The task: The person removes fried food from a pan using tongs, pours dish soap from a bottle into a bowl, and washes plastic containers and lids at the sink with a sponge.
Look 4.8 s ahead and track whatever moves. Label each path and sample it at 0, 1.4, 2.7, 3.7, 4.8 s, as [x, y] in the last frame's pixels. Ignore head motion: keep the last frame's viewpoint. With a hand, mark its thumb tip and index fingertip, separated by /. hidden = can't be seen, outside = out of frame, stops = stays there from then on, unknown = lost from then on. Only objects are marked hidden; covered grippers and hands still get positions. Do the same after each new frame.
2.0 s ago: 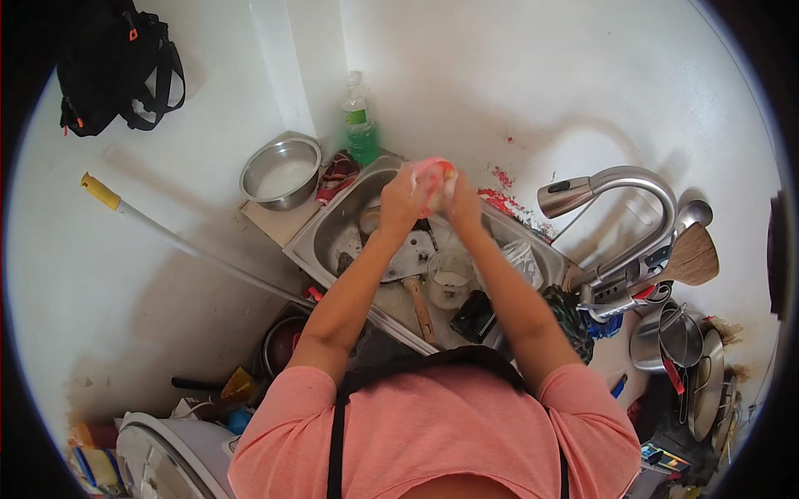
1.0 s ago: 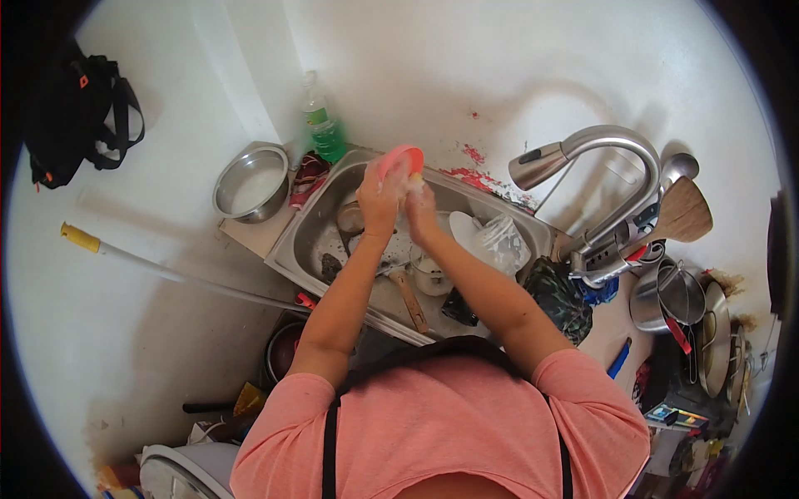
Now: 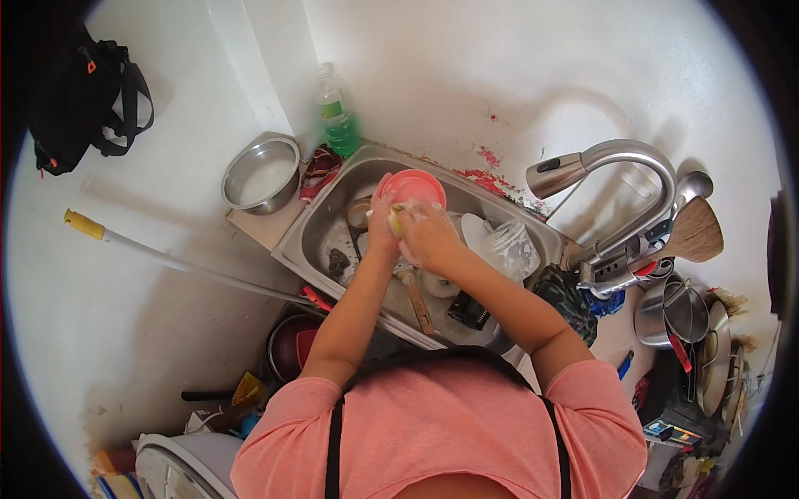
round pink plastic lid: [415, 196] [420, 181] [438, 194] [446, 184] [451, 206]
soapy yellow sponge: [398, 222] [415, 218] [461, 191] [468, 174] [460, 185]
left hand: [391, 190]/[389, 175] [402, 170]/[404, 155] [422, 189]/[421, 166] [427, 180]/[429, 154] [442, 189]/[442, 175]
right hand: [405, 236]/[404, 215] [415, 224]/[417, 206] [460, 185]/[469, 176] [463, 174]/[470, 163] [462, 183]/[469, 176]

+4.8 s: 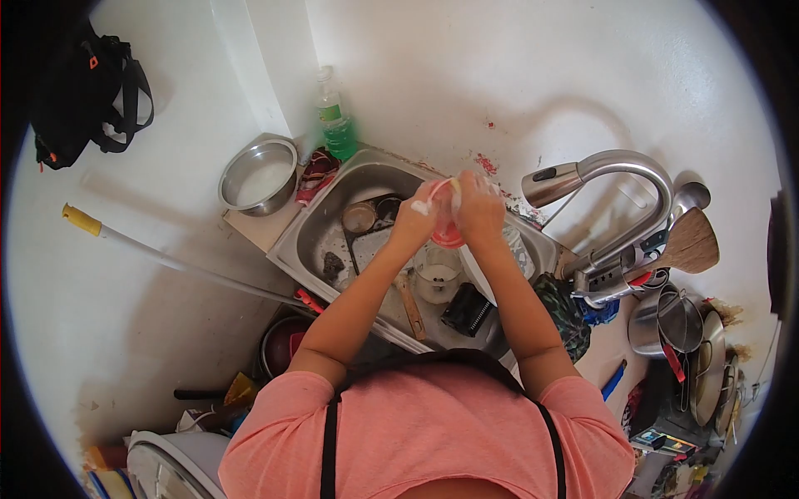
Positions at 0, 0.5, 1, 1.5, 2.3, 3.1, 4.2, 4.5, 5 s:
round pink plastic lid: [446, 213] [441, 204] [442, 205] [438, 210] [441, 215] [427, 190] [435, 207] [414, 210] [445, 209]
soapy yellow sponge: [456, 192] [450, 181] [453, 187] hidden hidden [468, 179] [411, 228] [429, 231] [466, 197]
left hand: [437, 196]/[438, 182] [429, 193]/[429, 178] [434, 193]/[432, 177] [427, 196]/[430, 181] [431, 200]/[439, 184] [410, 184]/[410, 166] [410, 189]/[419, 182] [402, 195]/[413, 184] [417, 191]/[442, 187]
right hand: [457, 190]/[464, 183] [455, 191]/[453, 177] [454, 187]/[457, 177] [442, 197]/[436, 185] [441, 204]/[436, 194] [457, 179]/[469, 171] [402, 228]/[404, 213] [432, 245]/[424, 229] [457, 179]/[460, 176]

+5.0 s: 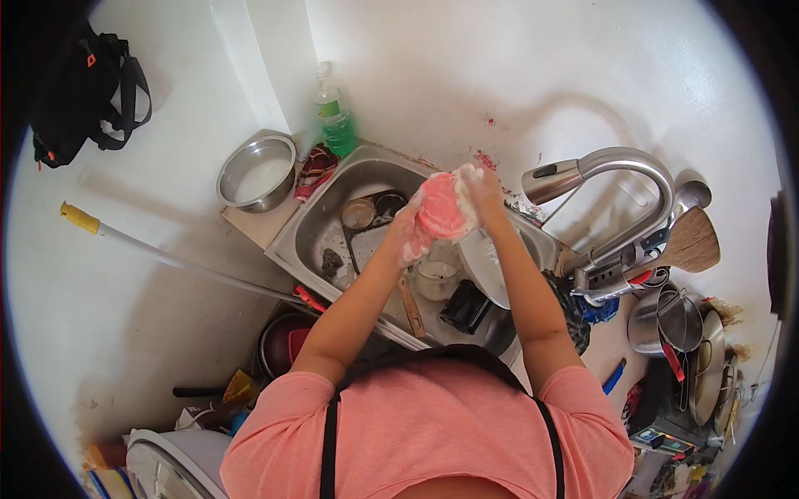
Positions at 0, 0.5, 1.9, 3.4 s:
round pink plastic lid: [444, 206] [426, 194] [446, 200] [466, 215]
soapy yellow sponge: [466, 193] [417, 211] hidden hidden
left hand: [416, 188]/[441, 183] [398, 184]/[428, 179] [445, 221]/[443, 202] [471, 233]/[471, 212]
right hand: [456, 176]/[459, 172] [416, 227]/[412, 206] [425, 207]/[424, 193] [471, 181]/[461, 183]

